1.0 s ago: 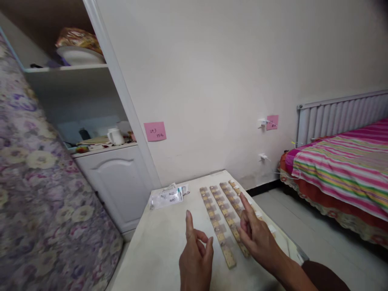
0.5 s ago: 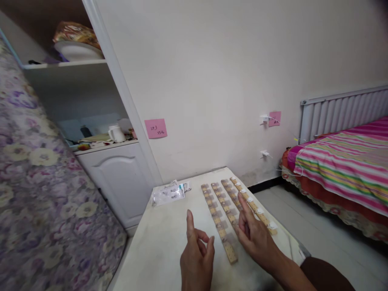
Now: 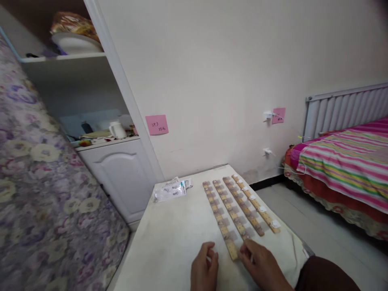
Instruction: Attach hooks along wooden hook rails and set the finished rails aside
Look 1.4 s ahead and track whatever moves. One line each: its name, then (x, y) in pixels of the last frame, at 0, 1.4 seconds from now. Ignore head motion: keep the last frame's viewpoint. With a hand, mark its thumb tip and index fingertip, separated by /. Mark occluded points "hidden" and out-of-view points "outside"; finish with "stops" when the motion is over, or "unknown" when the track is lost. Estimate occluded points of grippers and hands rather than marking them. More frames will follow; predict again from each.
left hand: (216, 251)/(216, 245) (218, 259)/(219, 259)
right hand: (242, 252)/(242, 254) (224, 248)/(229, 250)

